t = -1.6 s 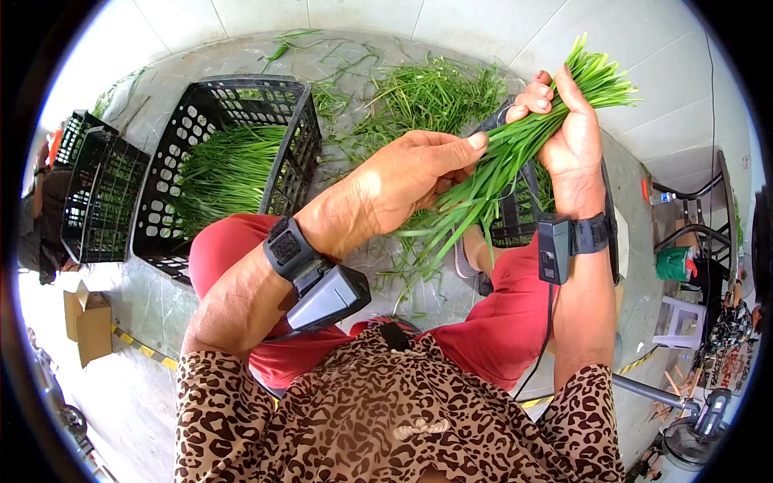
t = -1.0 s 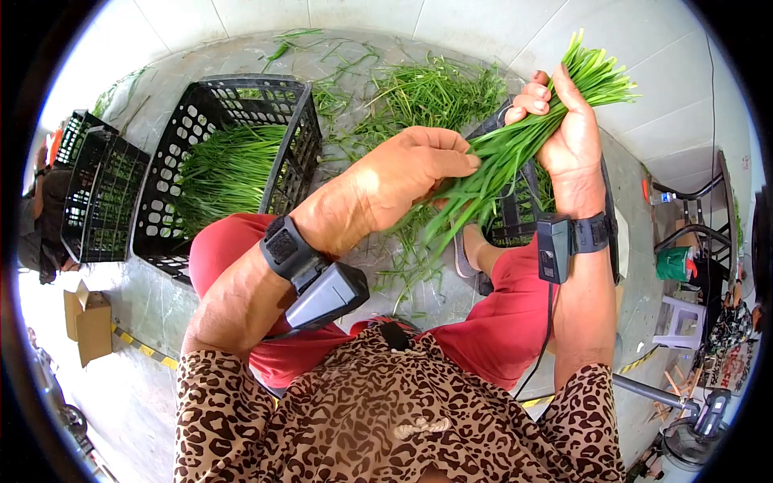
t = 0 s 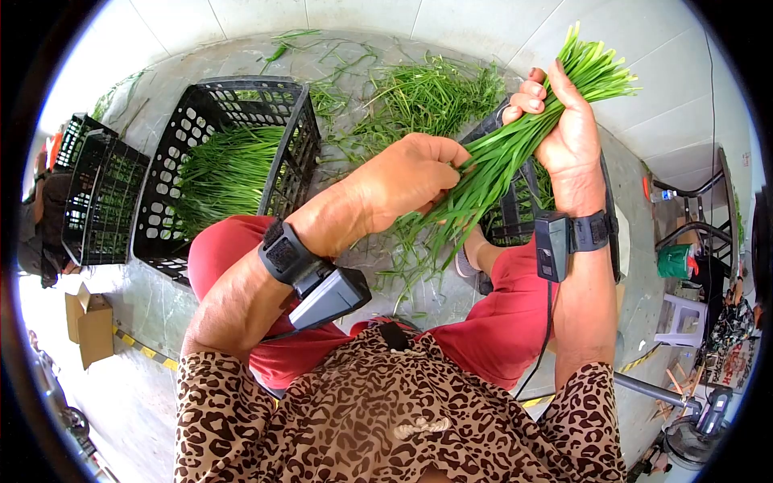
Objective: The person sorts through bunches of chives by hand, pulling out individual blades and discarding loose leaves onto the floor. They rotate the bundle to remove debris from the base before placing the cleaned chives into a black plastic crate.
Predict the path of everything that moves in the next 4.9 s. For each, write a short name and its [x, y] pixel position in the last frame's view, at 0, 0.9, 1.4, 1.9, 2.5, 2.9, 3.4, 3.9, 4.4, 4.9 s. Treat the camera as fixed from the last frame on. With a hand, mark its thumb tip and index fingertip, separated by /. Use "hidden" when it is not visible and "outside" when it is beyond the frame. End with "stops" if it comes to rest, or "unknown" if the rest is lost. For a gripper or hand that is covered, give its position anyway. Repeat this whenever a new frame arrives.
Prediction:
left hand: [462, 179]/[478, 180] [459, 189]/[477, 187] [481, 167]/[478, 181] [474, 174]/[474, 183] [465, 169]/[463, 179] [460, 182]/[471, 177] [456, 186]/[466, 193] [435, 182]/[440, 176] [452, 181]/[455, 176] [466, 187]/[460, 182]
right hand: [559, 63]/[538, 75] [561, 63]/[540, 76] [553, 63]/[532, 77] [549, 62]/[528, 77] [544, 62]/[524, 77] [543, 62]/[522, 79] [535, 63]/[513, 80] [556, 63]/[536, 77] [554, 64]/[534, 79] [550, 63]/[529, 78]

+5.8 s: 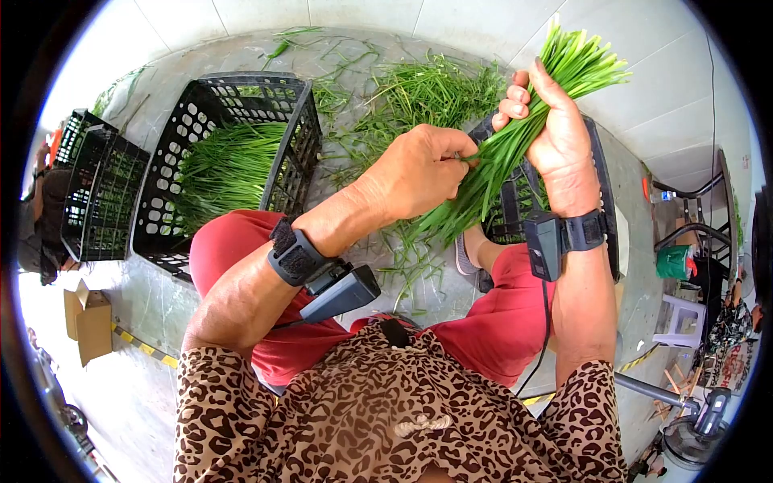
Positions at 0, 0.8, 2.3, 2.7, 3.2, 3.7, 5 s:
single chive blade: hidden hidden hidden [445, 260] [485, 278] hidden hidden
left hand: [465, 170]/[474, 171] [443, 190]/[443, 175] [471, 187]/[473, 188] [457, 233]/[450, 230] [448, 258]/[445, 257] [409, 152]/[403, 150] [473, 183]/[469, 191]
right hand: [540, 62]/[520, 78] [565, 63]/[544, 74] [561, 63]/[539, 75] [571, 64]/[550, 74] [578, 67]/[557, 74] [575, 66]/[556, 74] [567, 65]/[548, 76]

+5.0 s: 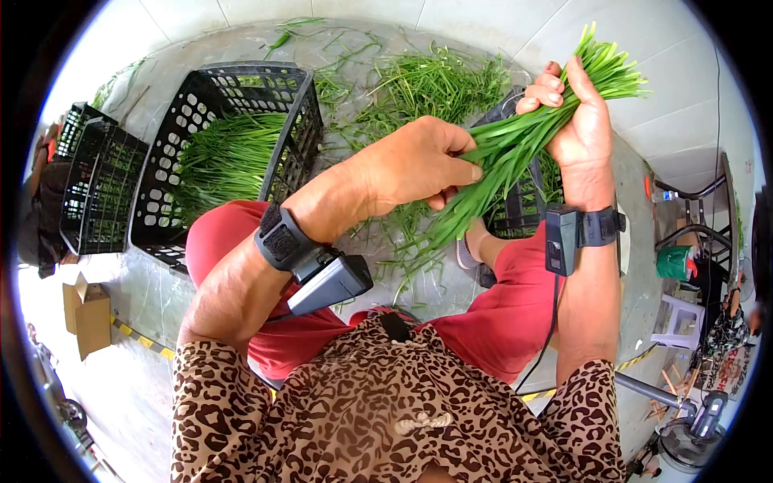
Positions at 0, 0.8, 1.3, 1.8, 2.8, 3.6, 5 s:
bunch of green chives: [540, 126] [538, 124] [537, 125] [536, 126] [532, 127] [532, 128] [572, 142]
left hand: [479, 175]/[474, 183] [469, 198]/[469, 192] [479, 194]/[474, 197] [481, 198]/[472, 200] [482, 192]/[473, 203] [485, 187]/[465, 203] [456, 181]/[430, 177]
right hand: [576, 59]/[557, 69] [574, 58]/[551, 68] [573, 59]/[551, 69] [571, 57]/[549, 70] [564, 58]/[540, 71] [562, 59]/[538, 72] [615, 87]/[595, 94]

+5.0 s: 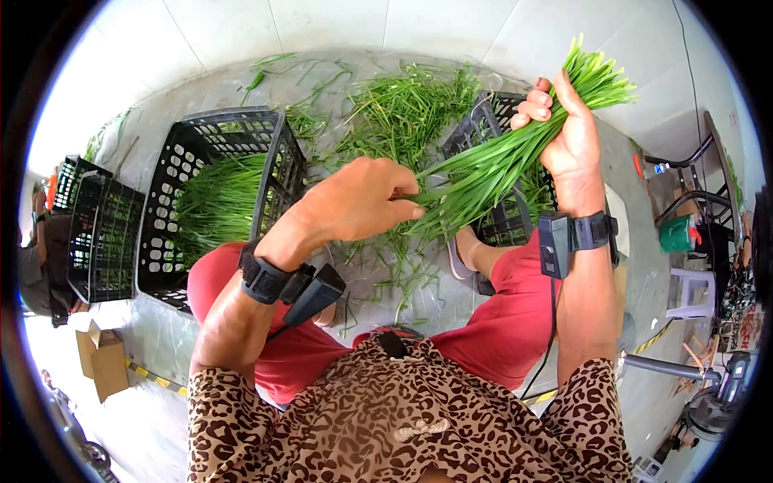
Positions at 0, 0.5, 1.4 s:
bunch of green chives: [531, 139] [514, 139] [471, 134]
left hand: [417, 200]/[394, 201] [425, 194]/[419, 190] [429, 173]/[423, 173]
right hand: [565, 72]/[546, 85] [538, 67]/[517, 82] [478, 58]/[457, 82]

